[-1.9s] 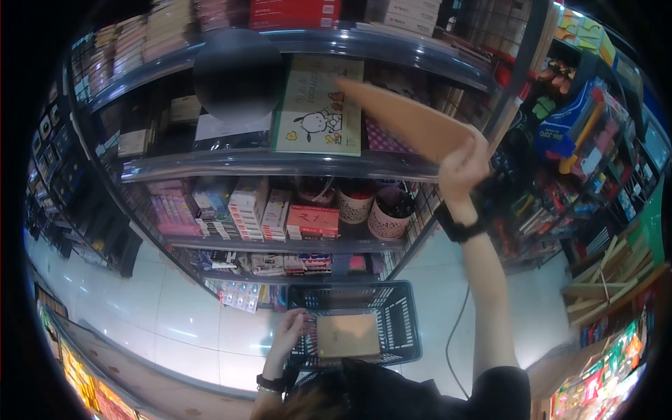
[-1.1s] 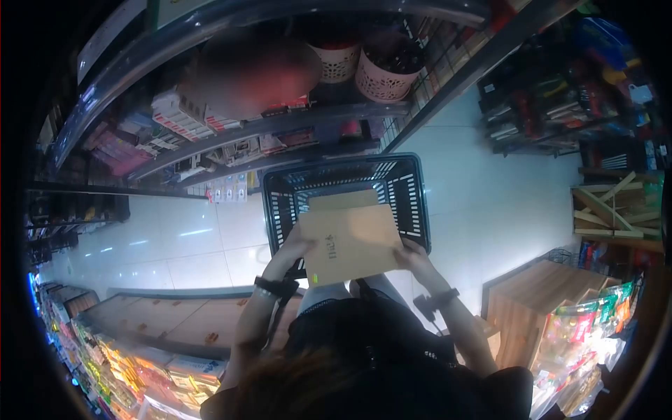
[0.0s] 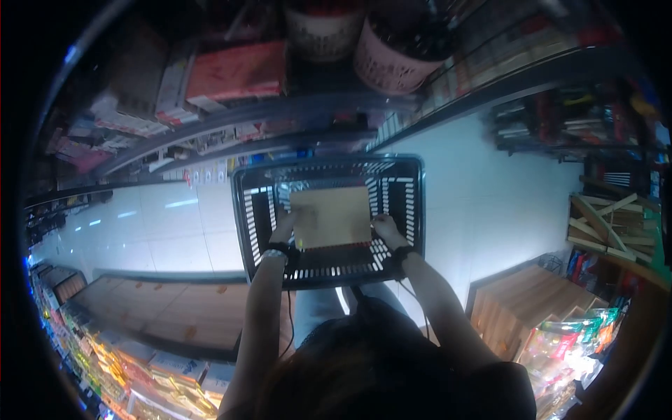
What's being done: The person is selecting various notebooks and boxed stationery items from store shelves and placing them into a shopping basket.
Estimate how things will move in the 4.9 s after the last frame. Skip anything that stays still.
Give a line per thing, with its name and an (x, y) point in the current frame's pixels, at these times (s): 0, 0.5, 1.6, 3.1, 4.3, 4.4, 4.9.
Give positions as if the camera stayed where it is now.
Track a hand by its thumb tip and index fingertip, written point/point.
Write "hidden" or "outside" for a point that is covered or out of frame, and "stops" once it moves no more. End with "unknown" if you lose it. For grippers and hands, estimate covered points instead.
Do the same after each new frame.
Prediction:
purple checkered cartoon notebook: hidden hidden hidden outside (330, 220) stops
left hand: (299, 209)/(293, 203) (243, 251)/(243, 239) (253, 253)/(251, 240) (240, 329)/(230, 293) (299, 224)/(293, 216) (298, 223)/(290, 214) (246, 253)/(251, 246)
right hand: (373, 222)/(372, 219) (563, 167)/(559, 106) unknown

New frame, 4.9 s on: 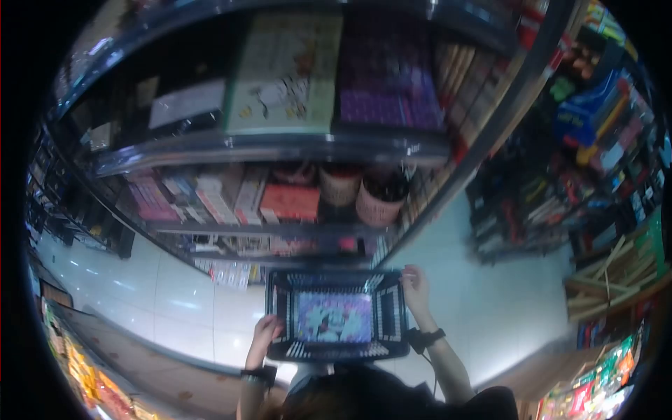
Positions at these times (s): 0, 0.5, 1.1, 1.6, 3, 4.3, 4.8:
dark purple cartoon notebook: (388, 76) (388, 76) (392, 69) (396, 57) (304, 313) (336, 317) (336, 319)
left hand: (274, 320)/(277, 318) (242, 350)/(242, 345) (241, 346)/(240, 341) (244, 338)/(243, 331) (299, 332)/(295, 319) (303, 327)/(299, 327) (312, 327)/(307, 328)
right hand: (406, 277)/(408, 268) (338, 104)/(363, 92) (347, 110)/(360, 103) (418, 73)/(420, 67) (355, 330)/(350, 321) (366, 315)/(369, 307) (360, 316)/(367, 306)

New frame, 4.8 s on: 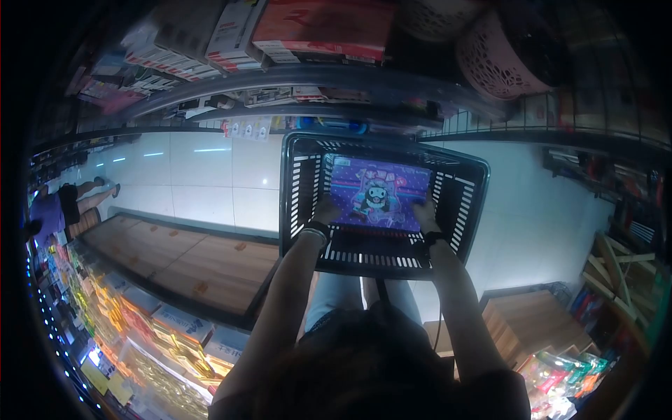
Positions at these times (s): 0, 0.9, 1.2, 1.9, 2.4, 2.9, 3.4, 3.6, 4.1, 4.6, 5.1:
dark purple cartoon notebook: (378, 195) (380, 181) (380, 181) (380, 181) (380, 181) (380, 181) (380, 181) (380, 181) (380, 181) hidden hidden
purple checkered cartoon notebook: hidden hidden hidden hidden hidden hidden hidden outside (408, 285) (382, 207) (376, 194)
left hand: (346, 203)/(339, 201) (295, 242)/(297, 232) (270, 266)/(268, 254) (260, 271)/(256, 259) (267, 256)/(263, 244) (271, 246)/(271, 232) (337, 313)/(400, 296) (395, 272)/(417, 328) (355, 273)/(339, 225) (341, 209)/(337, 197) (347, 194)/(321, 179)

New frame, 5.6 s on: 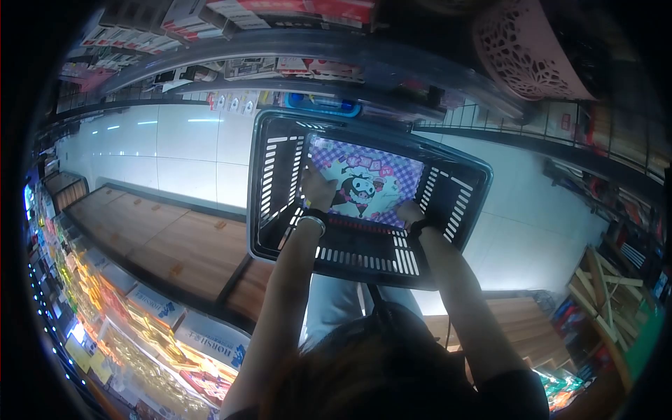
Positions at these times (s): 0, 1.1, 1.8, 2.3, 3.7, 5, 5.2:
purple checkered cartoon notebook: hidden hidden hidden hidden (319, 248) (361, 186) (363, 181)
left hand: (334, 182)/(307, 158) (239, 225)/(246, 213) (222, 285)/(219, 272) (233, 299)/(230, 288) (301, 299)/(312, 279) (264, 247)/(270, 246) (213, 239)/(219, 244)
right hand: (393, 206)/(403, 210) (405, 240)/(409, 231) unknown

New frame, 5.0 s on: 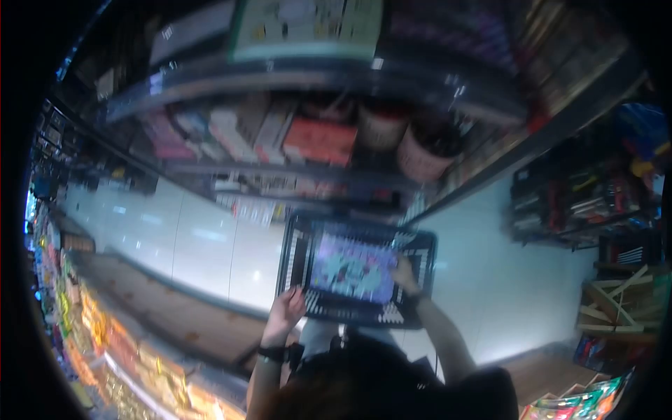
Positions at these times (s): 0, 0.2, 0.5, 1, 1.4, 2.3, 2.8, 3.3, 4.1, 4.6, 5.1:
purple checkered cartoon notebook: (446, 31) (446, 31) (446, 31) (465, 7) outside (447, 17) (343, 306) (341, 293) (357, 273) stops
left hand: (291, 291)/(295, 291) (261, 276)/(265, 278) (246, 271)/(253, 269) (235, 277)/(240, 278) (236, 270)/(240, 273) (263, 265)/(277, 267) (264, 275)/(277, 265) (299, 298)/(306, 291) (329, 262)/(314, 253) (333, 245)/(317, 246) (333, 246)/(317, 246)
right hand: (390, 265)/(395, 254) (412, 242)/(411, 233) (445, 40)/(449, 28) (394, 25)/outside (419, 11)/outside (502, 136)/(503, 135) (384, 412)/(390, 410) (409, 313)/(400, 311) (390, 276)/(396, 279) (392, 258)/(393, 269) (393, 261)/(394, 270)

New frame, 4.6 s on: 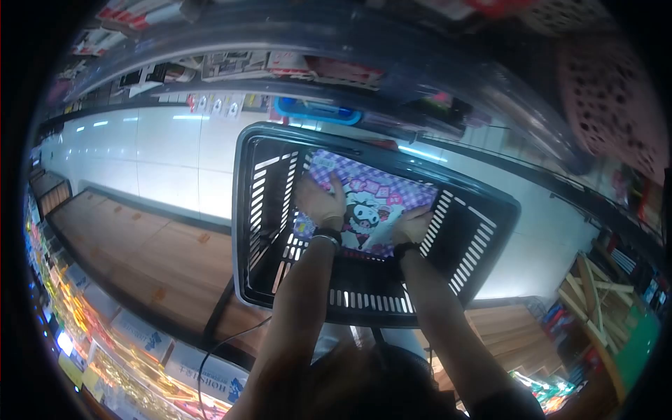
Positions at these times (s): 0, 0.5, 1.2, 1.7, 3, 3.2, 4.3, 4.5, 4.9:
purple checkered cartoon notebook: (364, 206) (363, 206) (363, 207) (366, 208) (365, 210) (365, 208) outside hidden hidden
left hand: (334, 174)/(306, 171) (333, 175)/(306, 172) (334, 175)/(306, 171) (335, 175)/(306, 172) (341, 181)/(307, 173) (338, 188)/(307, 175) outside unknown
right hand: (427, 205)/(423, 216) (425, 205)/(421, 215) (425, 205)/(420, 215) (424, 206)/(420, 216) (423, 204)/(424, 214) (407, 210)/(417, 213) outside outside unknown

